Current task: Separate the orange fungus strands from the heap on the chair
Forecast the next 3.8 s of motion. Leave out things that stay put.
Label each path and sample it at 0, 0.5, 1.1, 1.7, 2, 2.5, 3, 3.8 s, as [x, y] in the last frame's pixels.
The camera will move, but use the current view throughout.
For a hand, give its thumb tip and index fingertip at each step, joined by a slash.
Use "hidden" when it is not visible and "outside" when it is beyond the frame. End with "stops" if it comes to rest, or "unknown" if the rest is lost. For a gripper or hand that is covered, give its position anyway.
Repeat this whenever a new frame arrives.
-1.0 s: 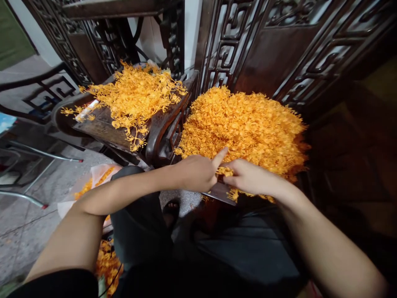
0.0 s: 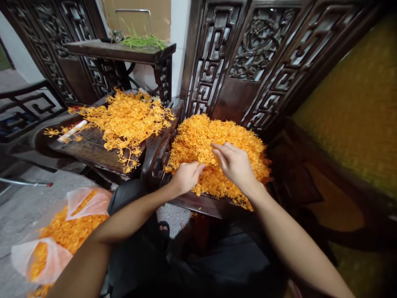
orange branching sprig: [208, 156] [212, 163] [219, 166] [222, 171] [213, 172] [208, 173] [212, 157] [216, 167]
left hand: [205, 164]/[200, 175] [202, 170]/[194, 176] [212, 167]/[203, 176] [213, 173]/[201, 183] [207, 175]/[197, 179] [202, 171]/[190, 179] [201, 157]/[199, 169] [209, 163]/[201, 176]
right hand: [214, 150]/[208, 146] [226, 140]/[226, 126] [212, 142]/[219, 154] [242, 139]/[239, 138] [215, 171]/[209, 159] [258, 138]/[255, 137] [231, 147]/[233, 129] [268, 126]/[253, 133]

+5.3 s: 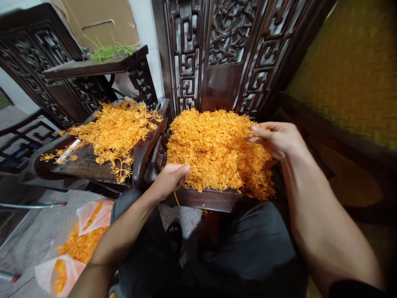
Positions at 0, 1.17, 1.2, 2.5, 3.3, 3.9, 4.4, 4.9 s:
orange branching sprig: [197, 169] [197, 164] [198, 163] [204, 149] [189, 144] [170, 152] [175, 151] [187, 154]
left hand: [193, 163]/[186, 178] [196, 166]/[186, 178] [195, 167]/[185, 178] [203, 157]/[200, 170] [184, 148]/[186, 161] [175, 154]/[177, 169] [179, 151]/[181, 164] [186, 149]/[190, 161]
right hand: [239, 129]/[243, 130] [204, 157]/[209, 159] [205, 157]/[209, 159] [207, 124]/[208, 136] [202, 135]/[201, 122] [255, 110]/[252, 120] [226, 122]/[224, 116] [188, 144]/[190, 154]

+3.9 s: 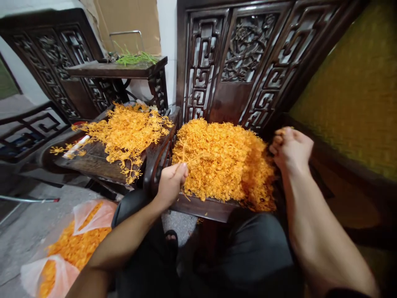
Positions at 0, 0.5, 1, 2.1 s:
orange branching sprig: [184, 159] [191, 158] [201, 163] [201, 171]
left hand: [190, 162]/[188, 176] [196, 159]/[194, 171] [202, 158]/[202, 170] [199, 163]/[195, 179]
right hand: [266, 130]/[262, 138] [236, 137]/[234, 131] [205, 153]/[203, 163] [247, 136]/[244, 132]

